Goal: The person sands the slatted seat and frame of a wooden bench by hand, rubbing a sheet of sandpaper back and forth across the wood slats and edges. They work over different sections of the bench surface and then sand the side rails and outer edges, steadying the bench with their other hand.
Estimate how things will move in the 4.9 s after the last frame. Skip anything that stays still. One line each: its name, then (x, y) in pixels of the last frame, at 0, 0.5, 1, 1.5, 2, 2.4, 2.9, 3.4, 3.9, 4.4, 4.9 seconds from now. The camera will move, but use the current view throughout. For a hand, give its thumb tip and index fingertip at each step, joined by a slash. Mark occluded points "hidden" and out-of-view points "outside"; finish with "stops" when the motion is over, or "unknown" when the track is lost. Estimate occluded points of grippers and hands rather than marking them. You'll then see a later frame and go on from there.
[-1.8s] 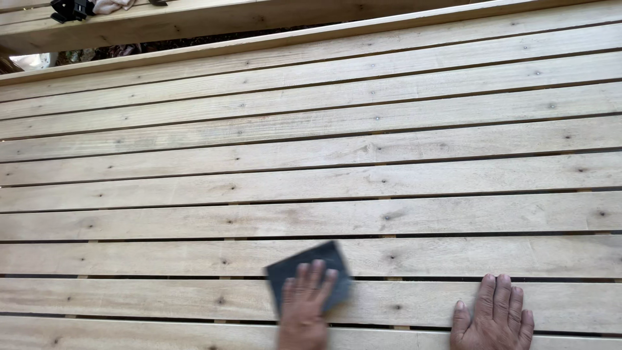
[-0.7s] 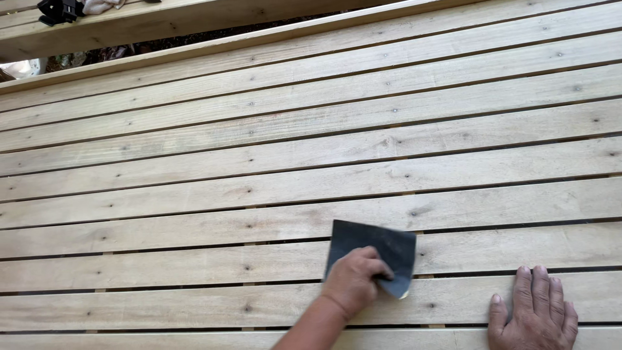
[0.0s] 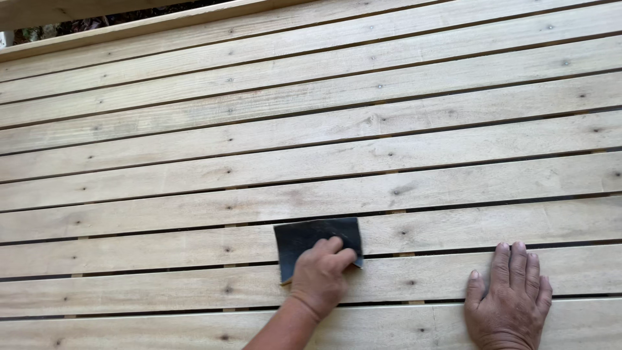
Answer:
dark gray folded sandpaper sheet: (318, 249) (338, 249) (360, 235) (334, 239) (294, 243) (255, 246) (281, 247) (239, 263) (241, 324) outside outside
left hand: (342, 261)/(349, 259) (361, 258)/(368, 257) (395, 254)/(395, 256) (370, 255)/(372, 255) (332, 263)/(332, 261) (295, 263)/(297, 264) (313, 261)/(313, 264) (279, 273)/(276, 241) (278, 326)/(266, 291) outside/(374, 340) outside
right hand: (473, 267)/(508, 235) (474, 265)/(508, 234) (450, 259)/(496, 237) (438, 259)/(486, 241) (439, 259)/(487, 242) (439, 258)/(486, 241) (440, 258)/(488, 240) (438, 252)/(487, 233) (436, 273)/(463, 235) (466, 322)/(475, 282) (481, 330)/(495, 290)

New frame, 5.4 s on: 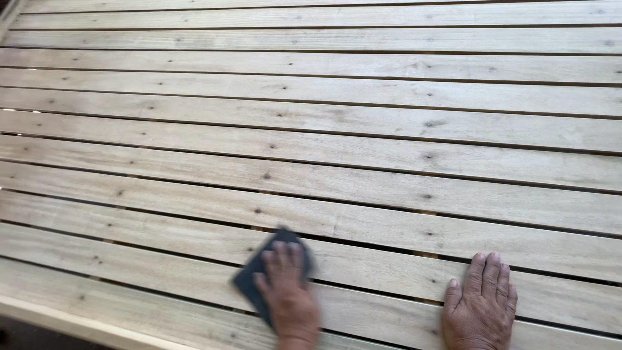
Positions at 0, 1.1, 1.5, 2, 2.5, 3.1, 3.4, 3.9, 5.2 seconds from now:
dark gray folded sandpaper sheet: (274, 277) (390, 286) (432, 281) (328, 269) (348, 290) (400, 329) outside outside outside
left hand: (309, 282)/(297, 247) (401, 312)/(428, 287) (456, 315)/(472, 314) (342, 292)/(354, 266) (367, 323)/(378, 311) (410, 329)/(421, 315) outside/(474, 330) outside/(522, 338) outside
right hand: (450, 272)/(481, 244) (448, 295)/(446, 253) (459, 316)/(466, 268) (421, 316)/(422, 261) (365, 327)/(356, 278) (408, 327)/(401, 306) outside/(445, 333) outside outside

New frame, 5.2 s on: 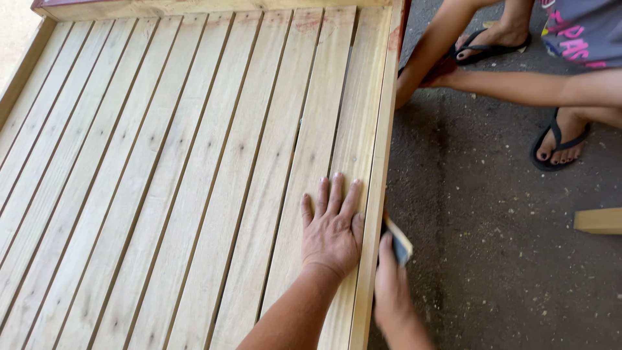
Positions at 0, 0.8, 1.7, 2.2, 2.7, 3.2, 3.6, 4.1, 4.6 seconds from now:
dark gray folded sandpaper sheet: (396, 245) (403, 196) (408, 166) (414, 107) (410, 113) (405, 166) (390, 265) (385, 303) (379, 336)
left hand: (361, 212)/(355, 178) (369, 169)/(361, 134) (371, 161)/(362, 128) (372, 166)/(361, 132) (370, 165)/(360, 133) (365, 153)/(358, 122) (357, 217)/(347, 186) (341, 315)/(329, 277) outside/(313, 341)
right hand: (393, 236)/(366, 246) (396, 183)/(375, 194) (405, 155)/(381, 172) (407, 98)/(388, 118) (404, 113)/(397, 117) (397, 175)/(377, 180) (385, 258)/(363, 262) (380, 313)/(355, 309) (376, 342)/(348, 341)

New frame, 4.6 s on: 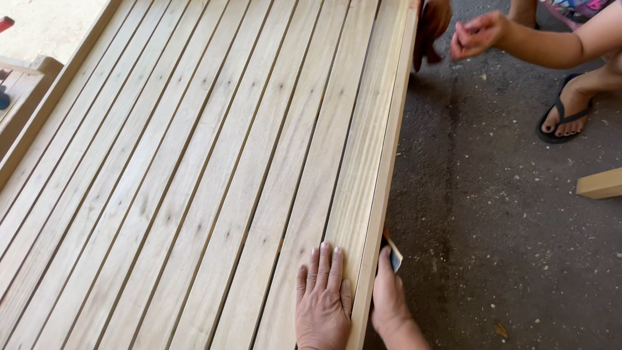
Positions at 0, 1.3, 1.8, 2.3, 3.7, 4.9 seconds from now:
dark gray folded sandpaper sheet: (391, 257) outside outside outside outside outside
left hand: (345, 279)/(335, 248) (344, 281)/(334, 248) (344, 280)/(334, 248) (345, 278)/(336, 246) outside/(298, 332) outside
right hand: (389, 255)/(362, 266) (375, 334)/(365, 312) outside/(364, 338) outside/(364, 345) outside/(322, 349) outside

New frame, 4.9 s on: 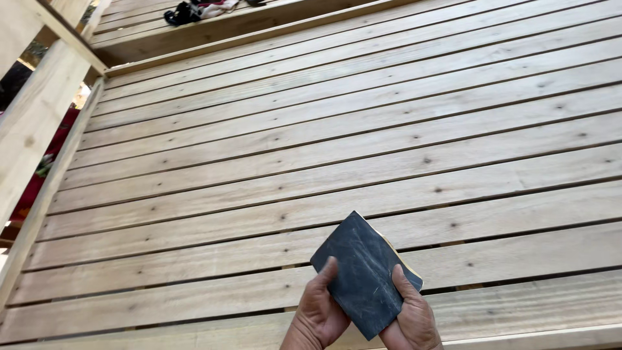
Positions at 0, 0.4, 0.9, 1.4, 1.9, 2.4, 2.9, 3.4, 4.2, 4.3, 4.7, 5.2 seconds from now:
dark gray folded sandpaper sheet: (365, 275) (293, 302) (201, 333) outside outside outside outside outside (241, 339) (259, 332) (166, 344) outside
left hand: (330, 253)/(354, 253) (309, 298)/(307, 266) (232, 344)/(232, 309) outside/(181, 328) (212, 349)/(207, 331) (218, 349)/(216, 333) (206, 347)/(209, 335) outside/(184, 341) (258, 348)/(249, 318) outside/(268, 319) (205, 337)/(192, 312) (131, 338)/(121, 321)
right hand: (401, 267)/(379, 259) (384, 272)/(376, 259) (338, 286)/(347, 269) (309, 289)/(324, 272) (311, 289)/(327, 270) (312, 288)/(327, 269) (313, 289)/(326, 270) (313, 290)/(326, 270) (317, 283)/(326, 268) (317, 283)/(326, 267) (322, 281)/(333, 263) (278, 286)/(291, 255)

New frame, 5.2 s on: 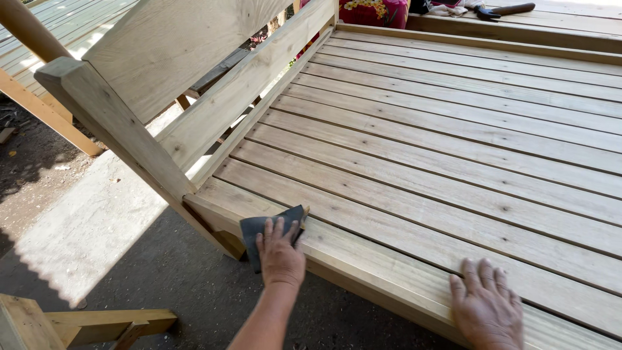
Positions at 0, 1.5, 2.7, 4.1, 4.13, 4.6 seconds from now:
dark gray folded sandpaper sheet: (272, 235) (370, 272) (367, 273) (364, 270) (383, 278) (330, 253)
left hand: (307, 238)/(302, 221) (396, 293)/(395, 264) (399, 294)/(399, 285) (387, 291)/(390, 283) (401, 299)/(403, 295) (356, 269)/(357, 257)
right hand: (451, 274)/(468, 255) (511, 301)/(503, 278) outside/(600, 328) (592, 341)/(606, 314) stops

